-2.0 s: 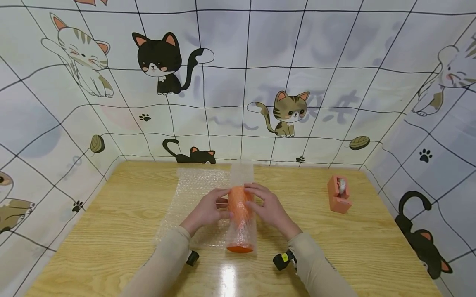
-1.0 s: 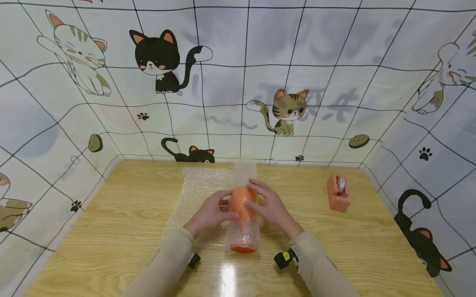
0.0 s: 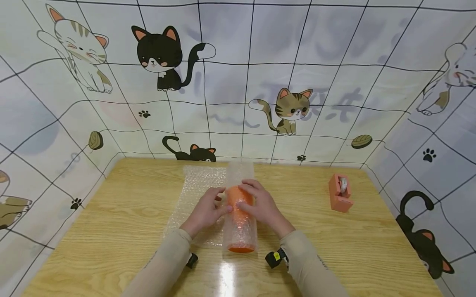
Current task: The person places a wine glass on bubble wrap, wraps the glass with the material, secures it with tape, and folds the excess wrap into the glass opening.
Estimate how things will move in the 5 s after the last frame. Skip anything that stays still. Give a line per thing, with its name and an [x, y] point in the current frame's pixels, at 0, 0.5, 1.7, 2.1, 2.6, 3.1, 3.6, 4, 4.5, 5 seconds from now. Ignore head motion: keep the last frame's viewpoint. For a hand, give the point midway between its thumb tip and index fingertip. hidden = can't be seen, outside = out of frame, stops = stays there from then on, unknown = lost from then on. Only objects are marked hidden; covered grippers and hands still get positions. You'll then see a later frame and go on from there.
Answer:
clear bubble wrap sheet: [216, 206] [216, 206] [222, 209] [221, 208] [226, 208] [227, 208] [226, 209] [225, 209] [229, 210] [229, 210]
left hand: [232, 199] [235, 197] [236, 204] [234, 206] [238, 207] [239, 200] [238, 203] stops
right hand: [240, 195] [244, 195] [252, 195] stops

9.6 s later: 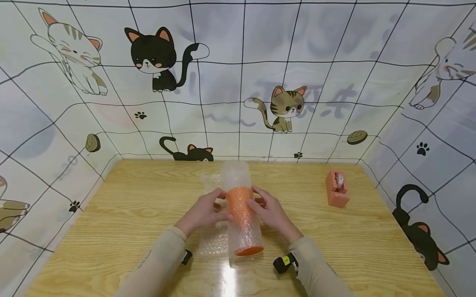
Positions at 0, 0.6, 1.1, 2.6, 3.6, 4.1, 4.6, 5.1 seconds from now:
orange wine glass: [244, 219] [243, 220] [242, 220] [244, 222] [240, 223] [237, 223] stops
left hand: [234, 208] [232, 208] [231, 210] [229, 203] [234, 204] [229, 204] [226, 207] [223, 207]
right hand: [253, 194] [251, 195] [248, 195] [248, 195] [243, 195] [244, 196] [242, 198] [244, 200]

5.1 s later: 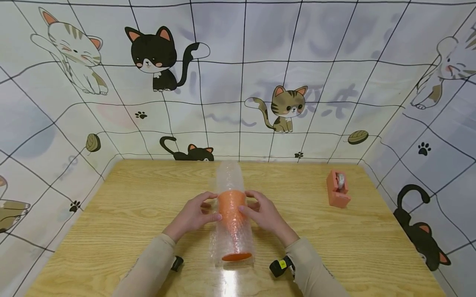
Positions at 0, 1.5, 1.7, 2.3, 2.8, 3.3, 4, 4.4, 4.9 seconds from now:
orange wine glass: [234, 224] [236, 222] [236, 222] [238, 222] [238, 222] [238, 222] [241, 223] stops
clear bubble wrap sheet: [232, 214] [235, 214] [235, 213] [238, 213] [238, 213] [238, 213] [242, 213] stops
left hand: [224, 207] [227, 206] [227, 206] [229, 208] [230, 207] [230, 207] [232, 208] [233, 214] [235, 216]
right hand: [244, 200] [248, 198] [248, 198] [248, 196] [248, 196] [249, 197] [253, 197] stops

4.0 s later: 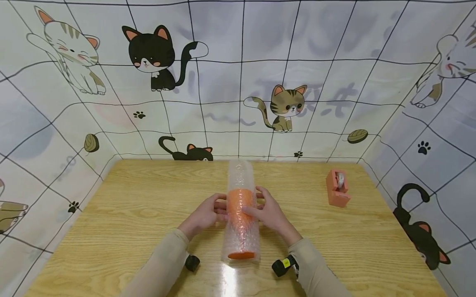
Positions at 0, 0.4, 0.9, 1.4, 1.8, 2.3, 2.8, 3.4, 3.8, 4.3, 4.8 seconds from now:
orange wine glass: [241, 223] [243, 224] [244, 224] [245, 221] [246, 218] [246, 214] [250, 213] [251, 216] [251, 219] stops
clear bubble wrap sheet: [241, 213] [242, 214] [243, 214] [243, 212] [244, 209] [244, 205] [249, 205] [249, 206] [248, 209] stops
left hand: [232, 208] [232, 214] [234, 216] [234, 212] [236, 208] [237, 201] [238, 199] [245, 201] [245, 200] [249, 198] [250, 200]
right hand: [253, 196] [253, 197] [254, 197] [256, 196] [257, 196] [260, 195] [263, 191] [260, 196] [258, 199] [260, 201] [261, 203]

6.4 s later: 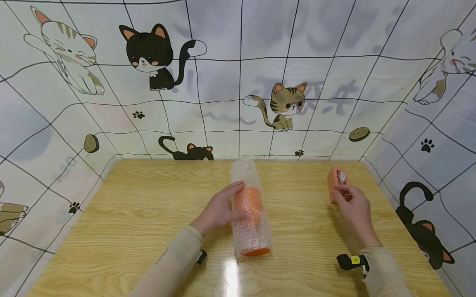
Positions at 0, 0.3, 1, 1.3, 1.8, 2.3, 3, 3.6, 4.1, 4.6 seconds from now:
right hand: [339, 189] [348, 189] [345, 193] [343, 194] [342, 194] [349, 187] [354, 190] [361, 194] [357, 198] [352, 206]

